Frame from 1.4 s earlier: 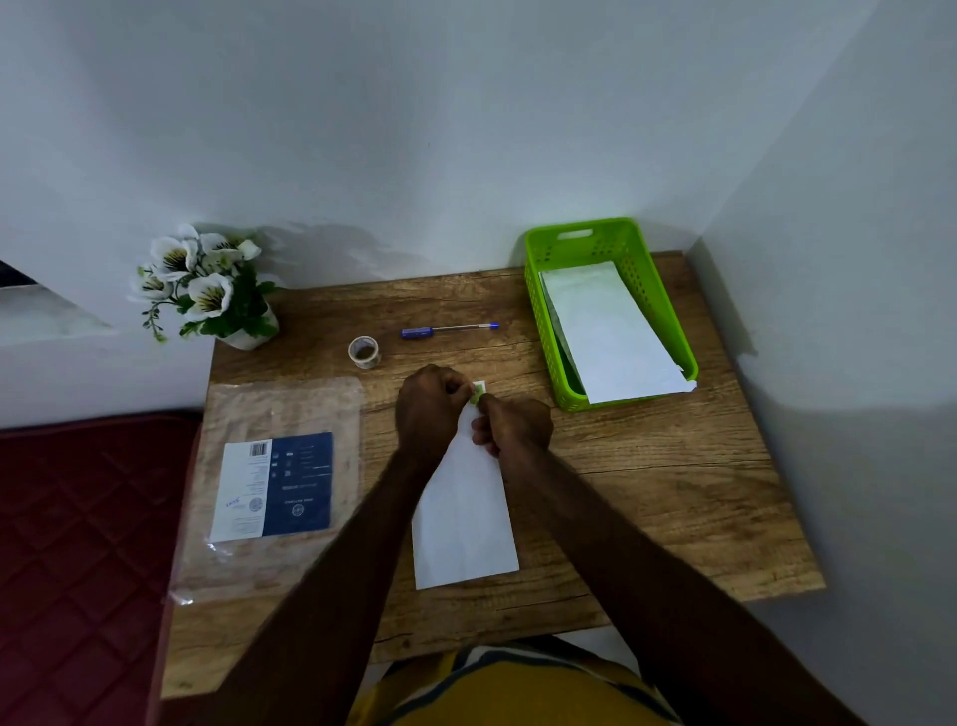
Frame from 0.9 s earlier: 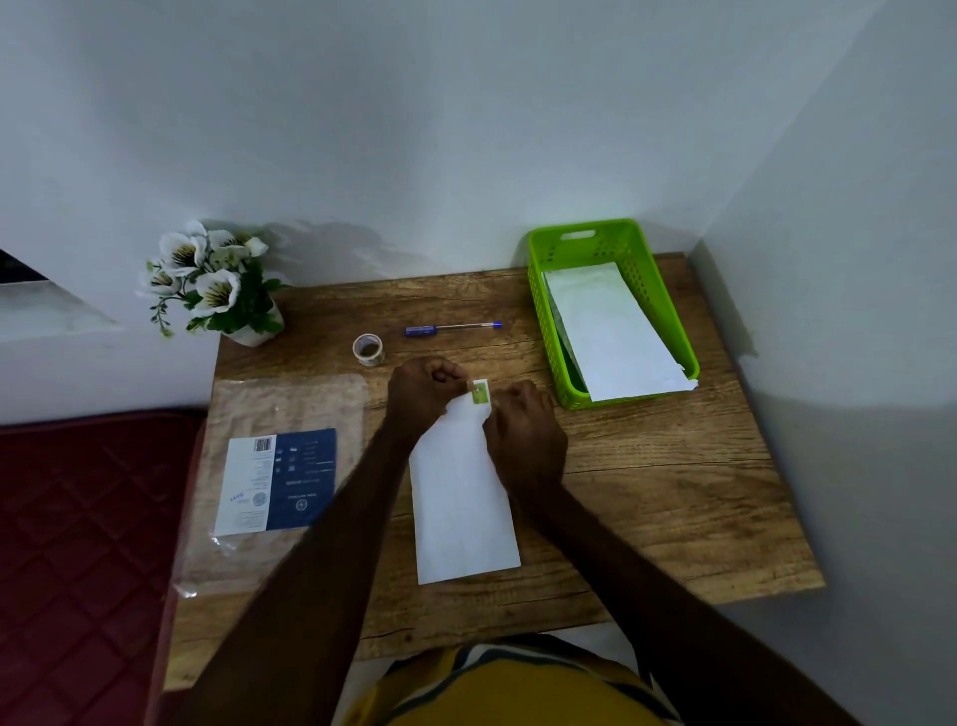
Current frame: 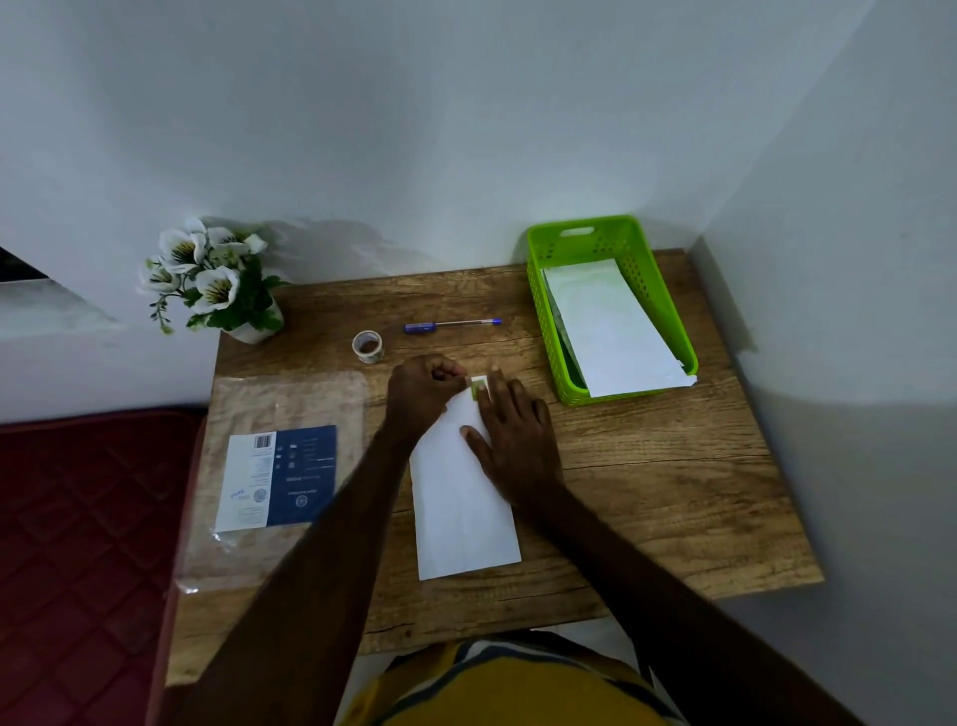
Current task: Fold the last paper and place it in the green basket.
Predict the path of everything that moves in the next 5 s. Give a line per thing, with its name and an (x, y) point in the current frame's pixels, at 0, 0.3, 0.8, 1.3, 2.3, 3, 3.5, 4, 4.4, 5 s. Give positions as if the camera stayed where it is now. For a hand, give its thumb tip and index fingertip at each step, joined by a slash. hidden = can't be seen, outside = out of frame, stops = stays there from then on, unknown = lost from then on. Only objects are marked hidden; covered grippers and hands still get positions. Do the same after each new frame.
white envelope: (464, 477) (454, 478) (455, 478) (455, 478) (451, 475) (458, 445) (455, 449) (540, 362) (634, 249) (556, 315)
small green postage stamp: (478, 388) (477, 393) (483, 389) (479, 393) (479, 393) (477, 355) (476, 362) (573, 249) hidden hidden
left hand: (465, 382)/(468, 376) (465, 383)/(466, 377) (465, 380)/(465, 376) (465, 383)/(466, 378) (431, 388)/(420, 388) (408, 355)/(417, 355) (404, 353)/(421, 354) (373, 331)/(404, 346) (377, 347)/(408, 360) (386, 357)/(414, 369)
right hand: (468, 426)/(486, 385) (479, 406)/(489, 378) (464, 415)/(475, 378) (471, 493)/(473, 451) (474, 536)/(470, 487) (489, 476)/(482, 468) (484, 488)/(475, 476) (564, 402)/(555, 385) (668, 308)/(666, 290) (571, 337)/(592, 345)

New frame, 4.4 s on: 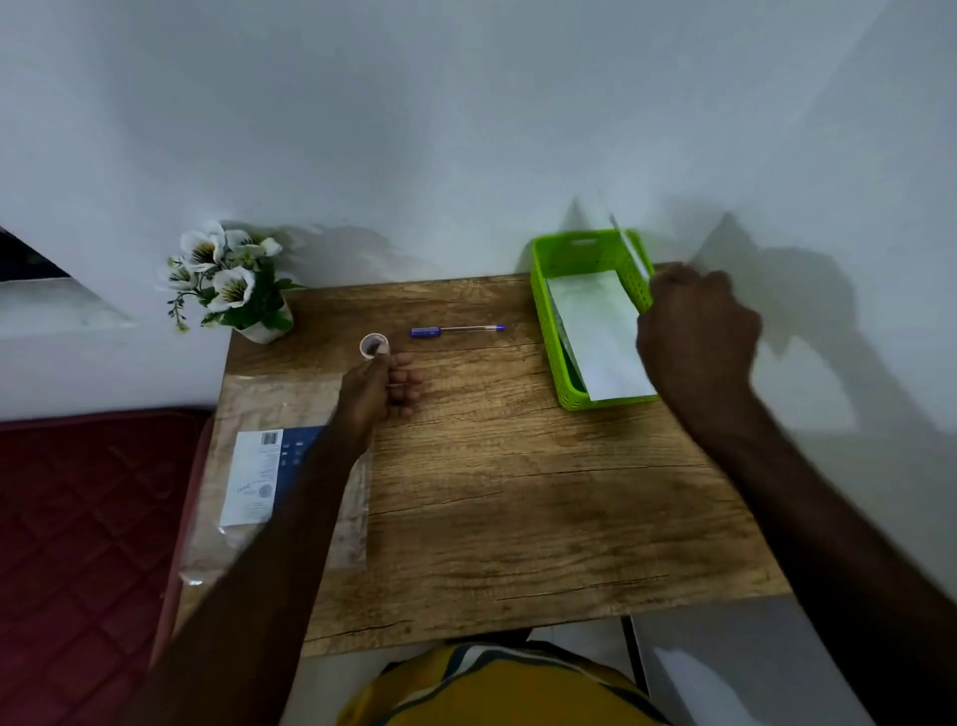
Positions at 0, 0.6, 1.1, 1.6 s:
white envelope: (634, 257) (558, 321) (566, 338) (566, 338)
left hand: (385, 347)/(413, 362) (393, 357)/(419, 371) (413, 380)/(426, 394) (448, 425)/(432, 391)
right hand: (666, 314)/(665, 297) (573, 343)/(593, 351) (484, 402)/(490, 395) (478, 420)/(486, 387)

